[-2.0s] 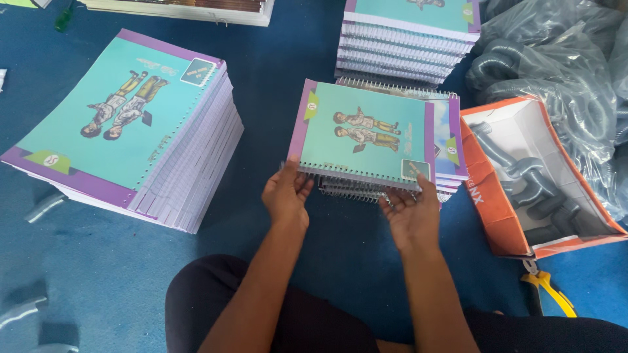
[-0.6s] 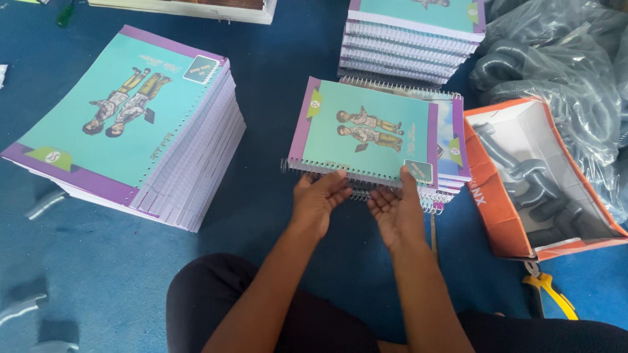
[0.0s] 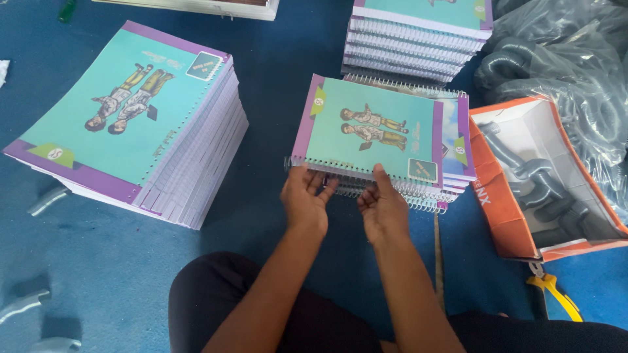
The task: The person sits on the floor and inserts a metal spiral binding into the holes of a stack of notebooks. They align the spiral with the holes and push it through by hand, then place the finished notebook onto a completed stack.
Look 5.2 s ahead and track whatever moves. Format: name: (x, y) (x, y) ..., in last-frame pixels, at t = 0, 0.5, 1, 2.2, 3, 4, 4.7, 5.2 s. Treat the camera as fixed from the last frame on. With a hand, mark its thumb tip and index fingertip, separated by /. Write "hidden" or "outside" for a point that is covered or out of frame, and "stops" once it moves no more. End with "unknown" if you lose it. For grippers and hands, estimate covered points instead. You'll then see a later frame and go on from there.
left hand: (300, 166)/(308, 160) (307, 156)/(305, 169) (298, 158)/(301, 160) (313, 156)/(311, 169) (292, 164)/(297, 157) (314, 163)/(309, 162) (318, 167)/(317, 164) (317, 153)/(326, 161)
right hand: (379, 168)/(374, 179) (393, 180)/(389, 176) (401, 174)/(393, 181) (432, 191)/(424, 187) (434, 177)/(415, 192) (430, 171)/(408, 177) (417, 167)/(405, 182) (398, 176)/(398, 178)

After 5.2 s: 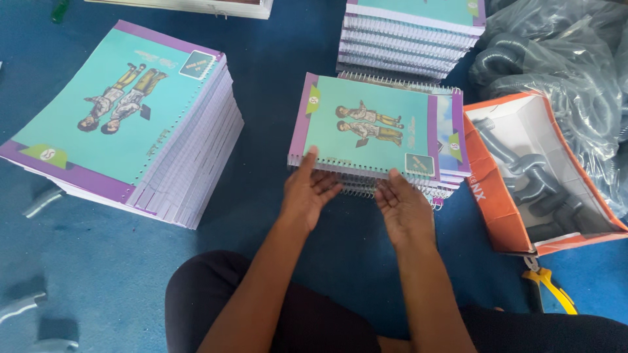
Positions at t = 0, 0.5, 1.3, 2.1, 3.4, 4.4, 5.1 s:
teal spiral-bound notebook: (365, 127) (365, 129) (364, 130) (362, 131) (365, 130) (374, 128) (381, 134)
left hand: (313, 152)/(323, 160) (338, 159)/(340, 175) (293, 158)/(303, 157) (311, 156)/(310, 161) (294, 158)/(299, 160) (353, 171)/(351, 174) (414, 169)/(410, 187)
right hand: (395, 174)/(394, 176) (377, 174)/(378, 170) (400, 174)/(396, 183) (437, 184)/(426, 187) (446, 169)/(416, 178) (417, 172)/(410, 179) (458, 205)/(464, 192)

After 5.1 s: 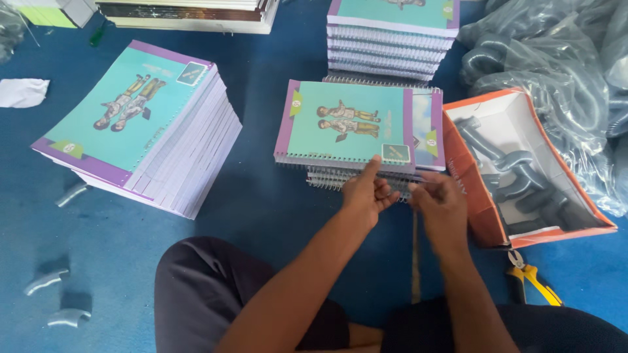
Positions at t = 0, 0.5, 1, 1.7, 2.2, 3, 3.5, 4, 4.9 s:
left hand: (378, 158)/(377, 175) (394, 166)/(392, 179) (407, 171)/(399, 170) (412, 176)/(406, 170) (407, 184)/(408, 177) (405, 176)/(407, 161) (409, 184)/(411, 175) (408, 196)/(411, 180) (396, 181)/(402, 170)
right hand: (414, 188)/(422, 177) (409, 185)/(405, 176) (412, 177)/(406, 174) (412, 177)/(407, 174) (413, 177)/(408, 179) (415, 175)/(409, 176) (418, 177)/(412, 177) (420, 177)/(414, 176) (413, 174)/(406, 176)

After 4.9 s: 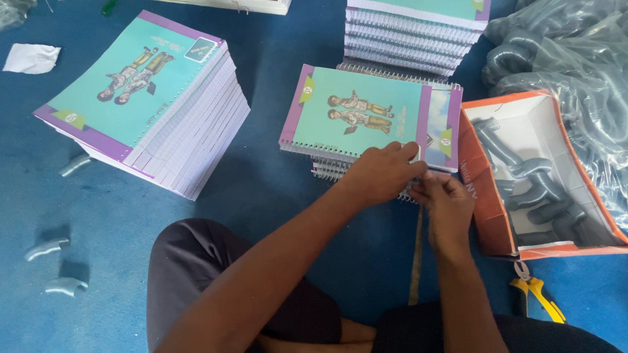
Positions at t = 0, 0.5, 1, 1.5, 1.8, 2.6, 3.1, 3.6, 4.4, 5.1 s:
teal spiral-bound notebook: (355, 116) (355, 118) (355, 116) (354, 117) (351, 122) (326, 198) (313, 198) (310, 207) (309, 205) (309, 202)
left hand: (410, 178)/(417, 167) (373, 154)/(372, 154) (335, 142)/(339, 155) (337, 132)/(329, 122) (322, 103)/(316, 94) (329, 192)/(334, 178) (388, 204)/(382, 171) (397, 209)/(389, 181) (397, 208)/(389, 179) (391, 206)/(391, 183)
right hand: (429, 172)/(421, 174) (431, 175)/(426, 178) (410, 177)/(409, 187) (440, 170)/(424, 185) (435, 175)/(424, 187) (392, 203)/(412, 165) (394, 199)/(402, 185) (399, 204)/(411, 172) (399, 202)/(407, 186) (396, 206)/(401, 184)

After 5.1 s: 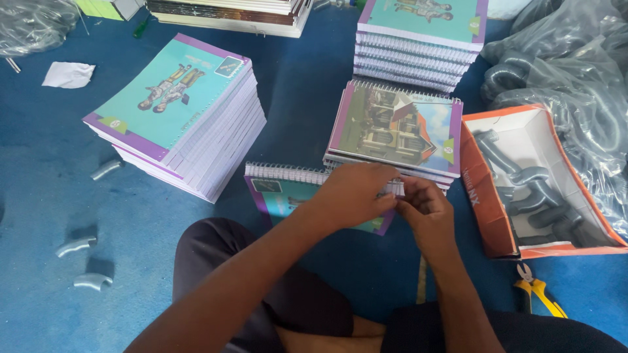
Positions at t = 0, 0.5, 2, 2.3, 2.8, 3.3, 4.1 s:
left hand: (393, 199)/(393, 179) (395, 196)/(394, 177) (387, 198)/(396, 186) (387, 199)/(395, 187) (399, 187)/(393, 180) (398, 193)/(402, 188) (388, 190)/(396, 179)
right hand: (397, 204)/(402, 183) (404, 193)/(398, 186) (407, 191)/(401, 192) (407, 190)/(399, 189) (408, 188)/(406, 186) (415, 187)/(409, 186) (412, 183)/(404, 181)

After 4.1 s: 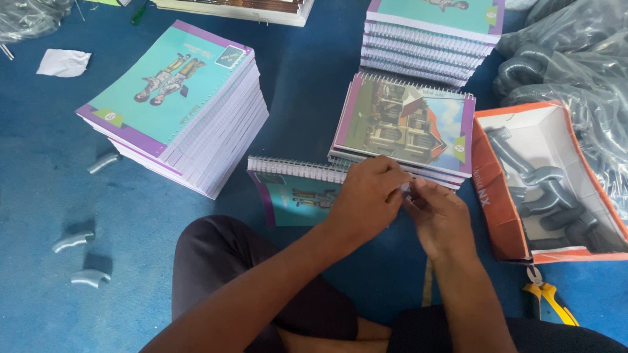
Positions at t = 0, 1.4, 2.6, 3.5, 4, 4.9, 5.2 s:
teal spiral-bound notebook: (322, 195) (318, 194) (355, 183) (368, 185) (361, 188) (386, 176) (396, 181)
left hand: (399, 189)/(408, 177) (394, 198)/(397, 180) (300, 174)/(298, 153) (314, 179)/(314, 162) (313, 180)/(313, 165) (338, 181)/(335, 159) (345, 183)/(343, 168)
right hand: (424, 182)/(414, 179) (408, 184)/(407, 181) (417, 190)/(421, 175) (424, 167)/(434, 143) (354, 181)/(348, 157) (418, 192)/(425, 168) (426, 195)/(435, 163)

